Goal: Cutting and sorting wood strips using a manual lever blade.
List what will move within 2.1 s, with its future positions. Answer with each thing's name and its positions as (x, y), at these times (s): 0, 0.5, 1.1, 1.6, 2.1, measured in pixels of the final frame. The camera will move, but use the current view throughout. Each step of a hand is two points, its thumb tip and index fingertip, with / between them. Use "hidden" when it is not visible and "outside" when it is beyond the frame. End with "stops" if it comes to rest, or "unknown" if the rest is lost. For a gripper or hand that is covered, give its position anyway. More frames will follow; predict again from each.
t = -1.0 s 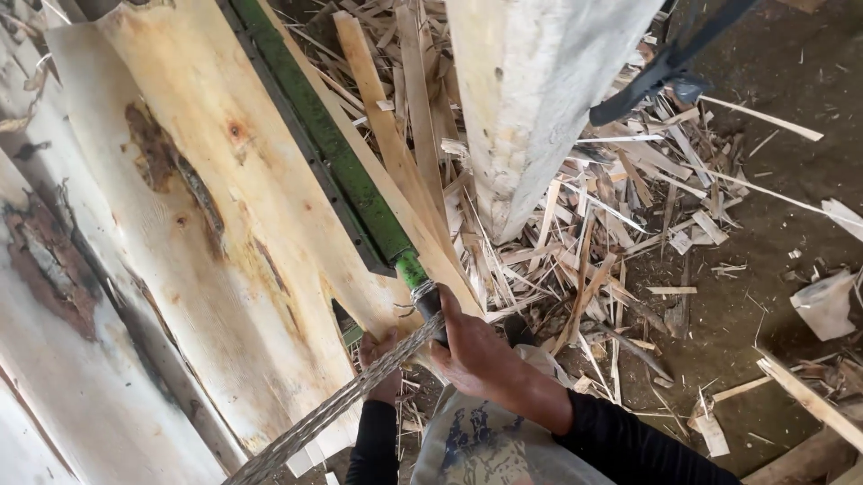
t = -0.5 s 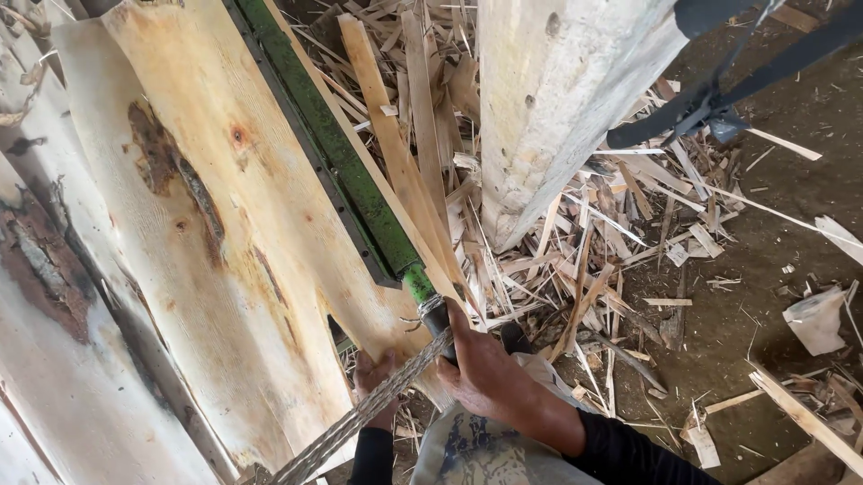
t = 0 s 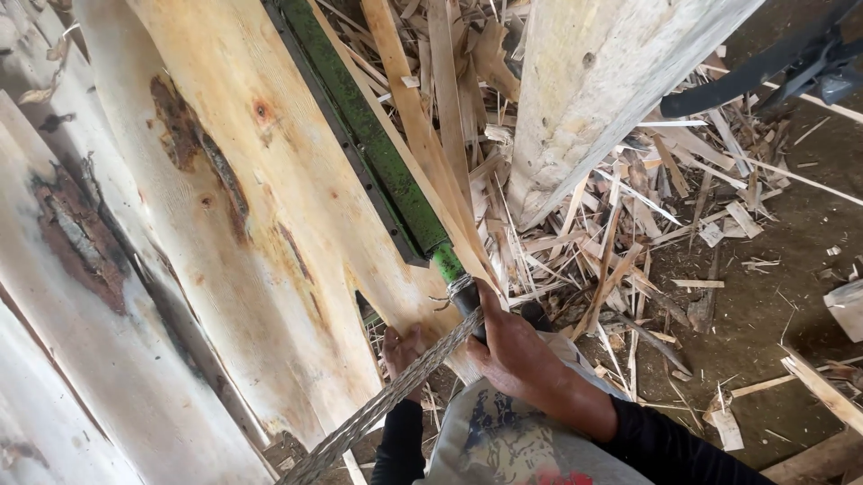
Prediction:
green lever blade with black handle: (368, 145) (419, 159) (362, 145) (338, 164) (334, 166)
yellowish knotted wood veneer sheet: (263, 202) (284, 231) (293, 237) (279, 247) (283, 235)
left hand: (414, 328)/(408, 321) (424, 333)/(421, 328) (375, 381)/(359, 379) (322, 412)/(321, 432) (341, 404)/(345, 416)
right hand: (469, 344)/(483, 279) (523, 334)/(521, 290) (506, 333)/(511, 290) (481, 345)/(488, 293) (475, 347)/(484, 313)

